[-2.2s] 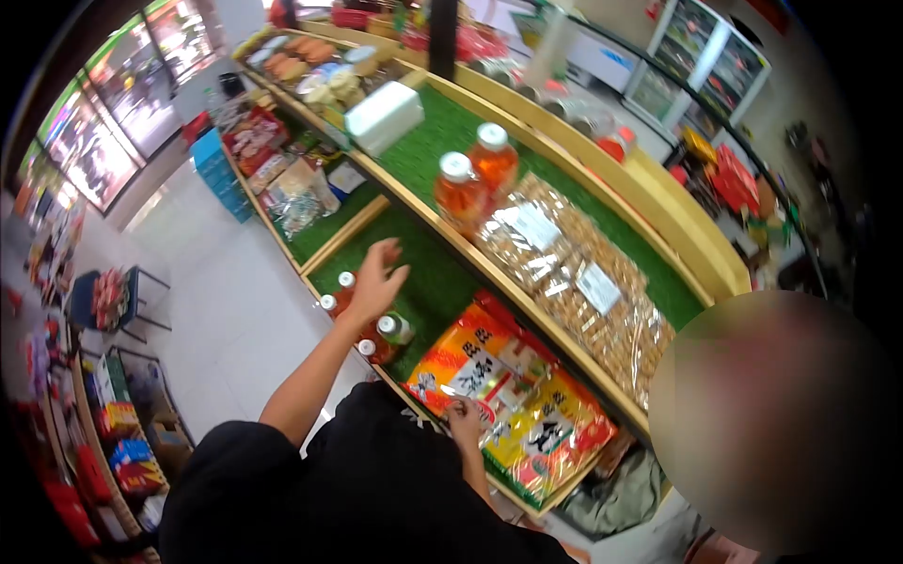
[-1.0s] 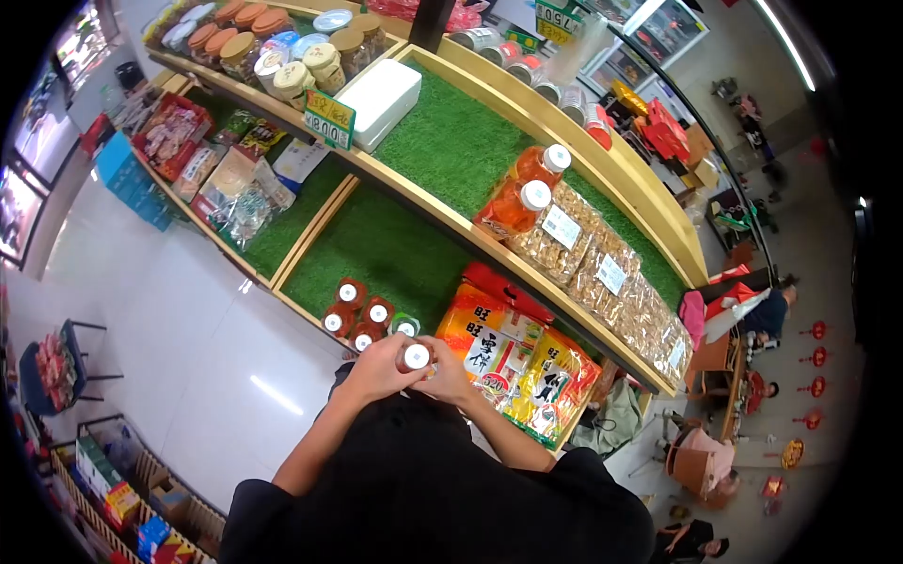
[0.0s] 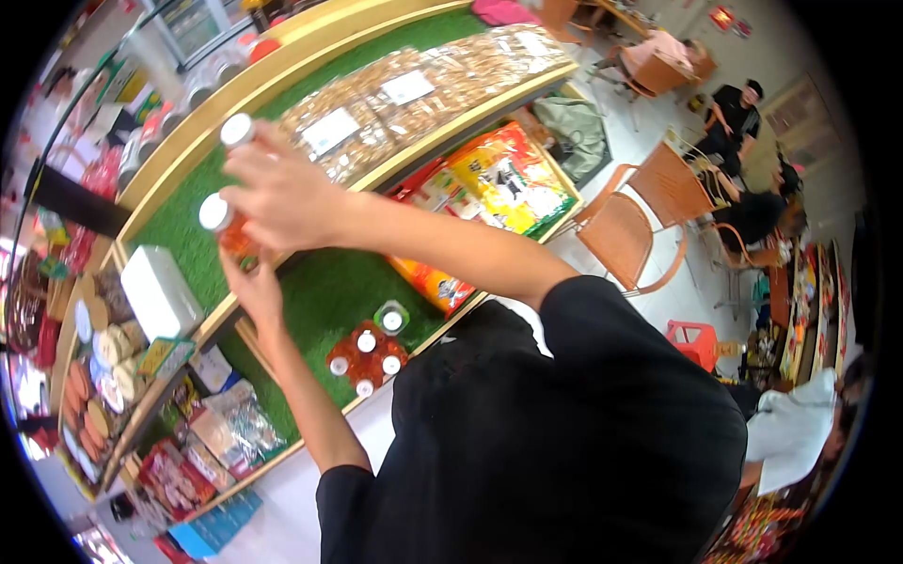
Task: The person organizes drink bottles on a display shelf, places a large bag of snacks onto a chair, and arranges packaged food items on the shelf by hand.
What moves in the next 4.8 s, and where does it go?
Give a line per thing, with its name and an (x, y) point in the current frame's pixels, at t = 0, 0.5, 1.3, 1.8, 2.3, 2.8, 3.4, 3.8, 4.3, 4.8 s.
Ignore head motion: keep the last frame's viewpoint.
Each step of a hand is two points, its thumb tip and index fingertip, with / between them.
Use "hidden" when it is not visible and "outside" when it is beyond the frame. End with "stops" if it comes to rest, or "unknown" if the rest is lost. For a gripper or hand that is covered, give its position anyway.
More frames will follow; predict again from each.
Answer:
green-label clear bottle: (392, 317) (395, 318) (362, 312) (117, 266) (201, 191) stops
orange tea bottle with white cap: (367, 340) (367, 340) (367, 340) (367, 340) (367, 340) (367, 340) (365, 341) (366, 338) (367, 313) (386, 315)
left hand: (264, 246)/(225, 236) (349, 335)/(343, 329) (385, 337)/(340, 314) (161, 289)/(111, 295) (208, 221)/(205, 205) (280, 362)/(277, 349) (395, 353)/(377, 350) (397, 355)/(358, 354) (395, 333)/(352, 320) (404, 321)/(353, 327)
right hand: (248, 220)/(238, 195) (411, 329)/(391, 295) (376, 344)/(345, 297) (138, 295)/(100, 229) (208, 211)/(217, 168) (381, 218)/(378, 219) (390, 337)/(358, 318) (388, 342)/(356, 318) (377, 329)/(361, 296) (406, 330)/(367, 290)

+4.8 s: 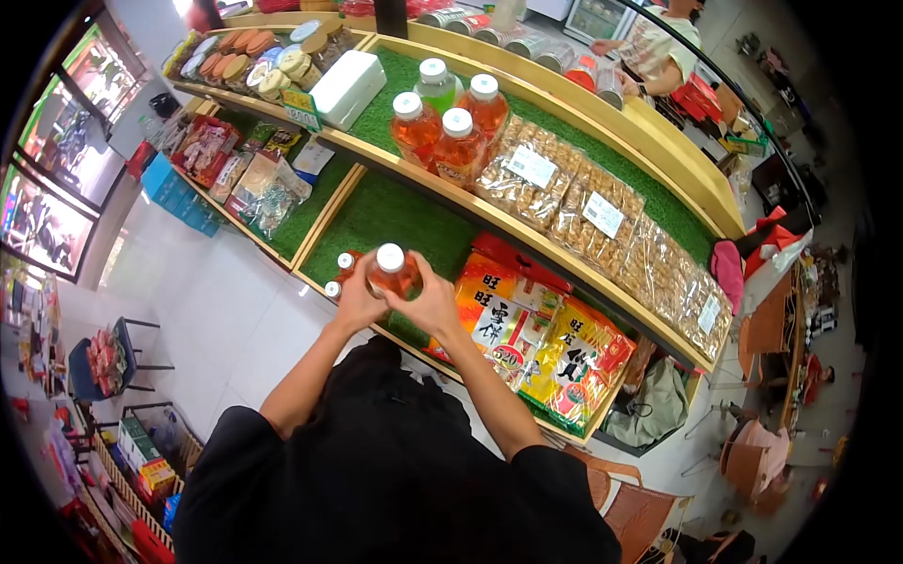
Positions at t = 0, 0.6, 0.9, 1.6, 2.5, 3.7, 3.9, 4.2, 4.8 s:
orange tea bottle with white cap: (394, 274) (352, 94) (373, 110) (384, 118) stops
orange tea bottle with white cap: (368, 306) (368, 306) (368, 306) (369, 310) (310, 85) (353, 111) stops
left hand: (397, 296)/(379, 254) (381, 118)/(348, 83) (395, 138)/(370, 99) (364, 318)/(377, 300) (290, 125)/(288, 83) (336, 273)/(354, 239) (343, 278)/(363, 249) (350, 281)/(366, 249) (337, 259)/(356, 233)
right hand: (386, 295)/(411, 252) (372, 220)/(379, 195) (384, 331)/(389, 299) (361, 319)/(377, 291) (282, 100)/(316, 60) (333, 301)/(370, 280) (328, 286)/(368, 273) (326, 295)/(355, 282) (326, 271)/(367, 252)

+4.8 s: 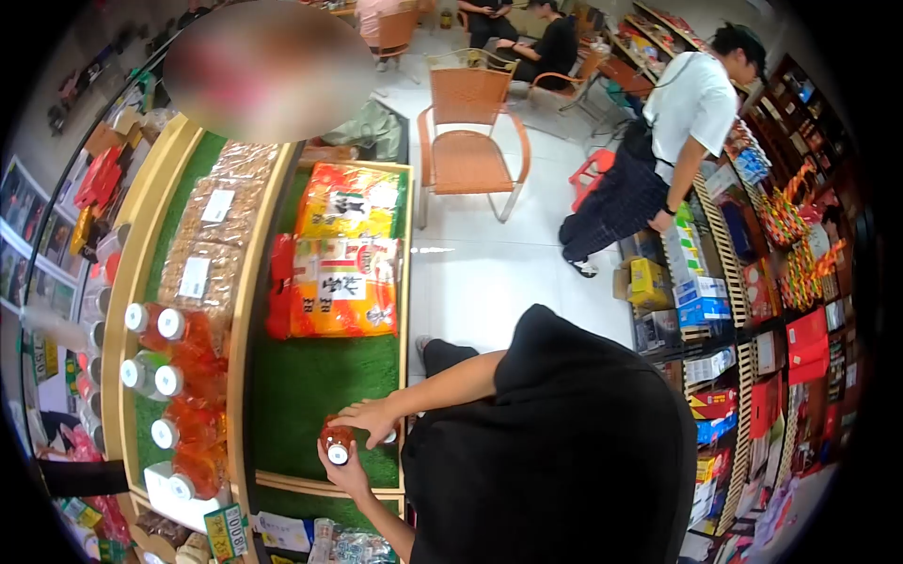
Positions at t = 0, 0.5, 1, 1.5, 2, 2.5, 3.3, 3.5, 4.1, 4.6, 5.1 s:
orange tea bottle with white cap: (337, 441) (238, 507) (105, 439) (143, 426) stops
orange tea bottle with white cap: (384, 434) (384, 434) (384, 434) (384, 434) (384, 434) (386, 426) (381, 430) (374, 433) (274, 551) (113, 548) (144, 477)
left hand: (354, 445)/(321, 439) (270, 540)/(189, 522) (108, 456)/(78, 448) (138, 433)/(126, 420) outside (396, 430)/(361, 426) (395, 429)/(368, 431) (389, 434)/(365, 437) (302, 536)/outside (164, 511)/(131, 552) (188, 457)/(160, 495)
right hand: (372, 449)/(332, 421) (276, 529)/(187, 491) (131, 455)/(83, 416) (158, 433)/(135, 405) (222, 445)/(212, 452) (400, 428)/(368, 432) (397, 433)/(364, 427) (387, 435)/(359, 431) (292, 557)/(245, 540) unknown

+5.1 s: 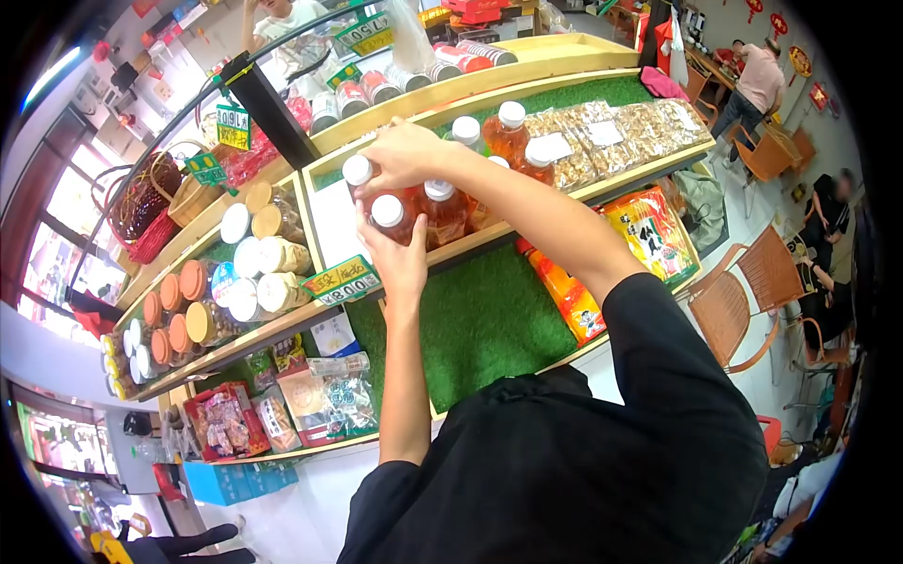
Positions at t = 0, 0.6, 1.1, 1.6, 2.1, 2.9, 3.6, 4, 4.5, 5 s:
orange rice cracker bag: (576, 289) (576, 289) (576, 289) (576, 289) (576, 289) (583, 279) (700, 245) (750, 281) (758, 305) (740, 295)
left hand: (423, 219)/(356, 203) (425, 227)/(362, 212) (507, 278)/(500, 265) (487, 404)/(476, 409) (577, 321)/(571, 325) (580, 317)/(578, 325) (708, 246)/(688, 241) (747, 262)/(738, 254) (760, 282)/(753, 283) (744, 292)/(738, 292)
right hand: (361, 197)/(372, 167) (423, 190)/(411, 173) (618, 470)/(615, 469) (633, 454)/(632, 452) (658, 390)/(653, 392) (630, 288)/(638, 286) (754, 250)/(744, 256) (775, 313)/(766, 326) (777, 327)/(770, 338) (741, 333)/(740, 334)

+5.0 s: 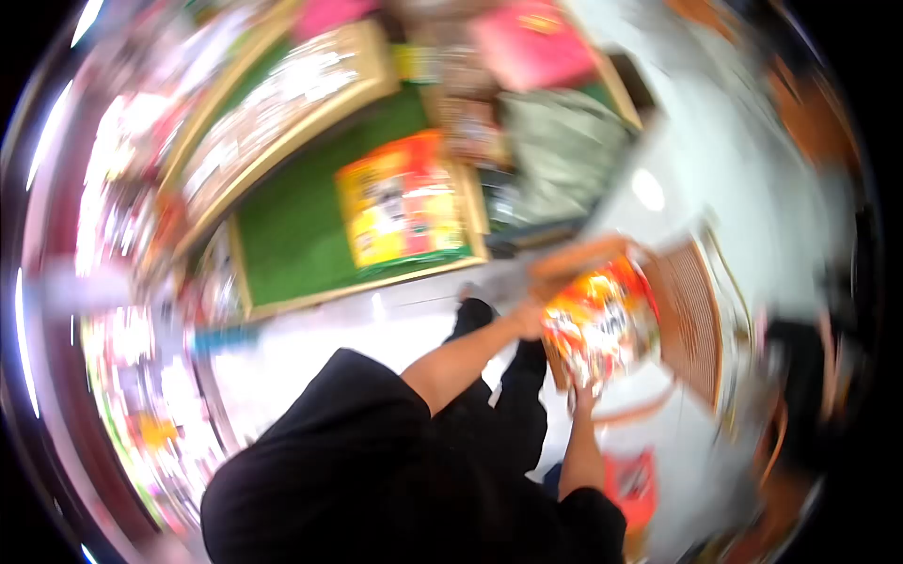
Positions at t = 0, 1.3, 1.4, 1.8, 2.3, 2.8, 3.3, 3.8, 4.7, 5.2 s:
orange rice cracker bag: (600, 321) hidden hidden hidden hidden hidden hidden hidden (446, 326) (446, 326)
yellow rice cracker bag: (402, 202) (402, 202) (402, 202) (402, 202) (402, 202) (402, 202) (404, 209) (365, 219) (391, 286) (374, 305)
left hand: (553, 328)/(548, 321) (351, 388)/(357, 390) (345, 383)/(352, 385) (366, 375)/(372, 376) (368, 376)/(375, 377) (354, 346)/(363, 351) (341, 301)/(351, 303) (329, 259)/(343, 265) (341, 302)/(354, 293) (312, 271)/(327, 257)
right hand: (580, 374)/(593, 371) (420, 251)/(426, 251) (430, 246)/(434, 246) (463, 218)/(469, 220) (457, 227)/(473, 220) (460, 228)/(472, 219) (422, 233)/(440, 226) (370, 236)/(378, 240) (392, 312)/(406, 291) (404, 368)/(413, 357)

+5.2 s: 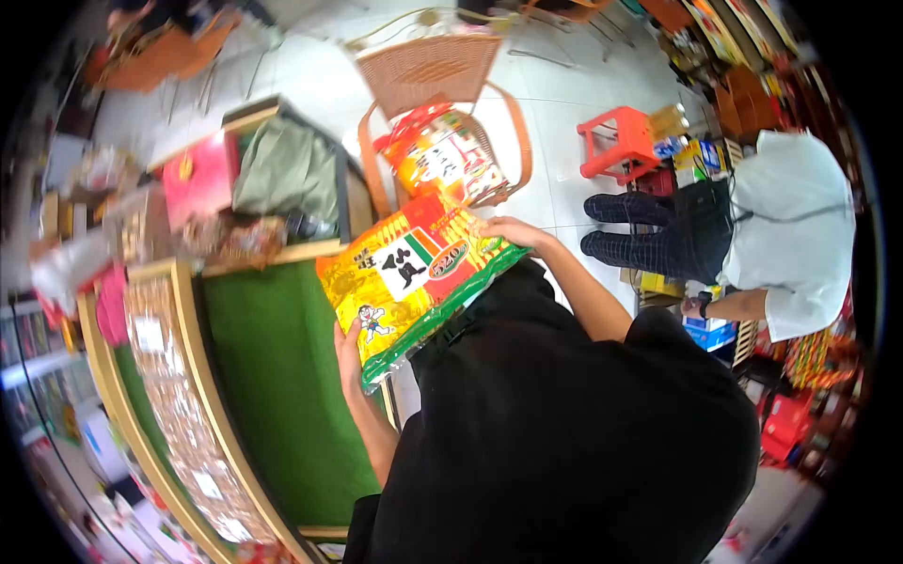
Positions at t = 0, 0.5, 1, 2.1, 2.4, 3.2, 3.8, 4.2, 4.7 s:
yellow rice cracker bag: (416, 279) (412, 255) (409, 218) (439, 209) (439, 211) (441, 191) stops
left hand: (357, 321)/(351, 311) (353, 263)/(356, 253) (357, 232)/(356, 218) (405, 241)/(386, 237) (403, 238)/(388, 236) (401, 252)/(404, 258) (399, 323)/(400, 326) (412, 323)/(415, 318) (388, 416)/(391, 419)
right hand: (478, 235)/(474, 236) (480, 252)/(496, 252) (481, 232)/(489, 207) (481, 225)/(499, 212) (485, 231)/(503, 226) (205, 322)/(147, 283) unknown

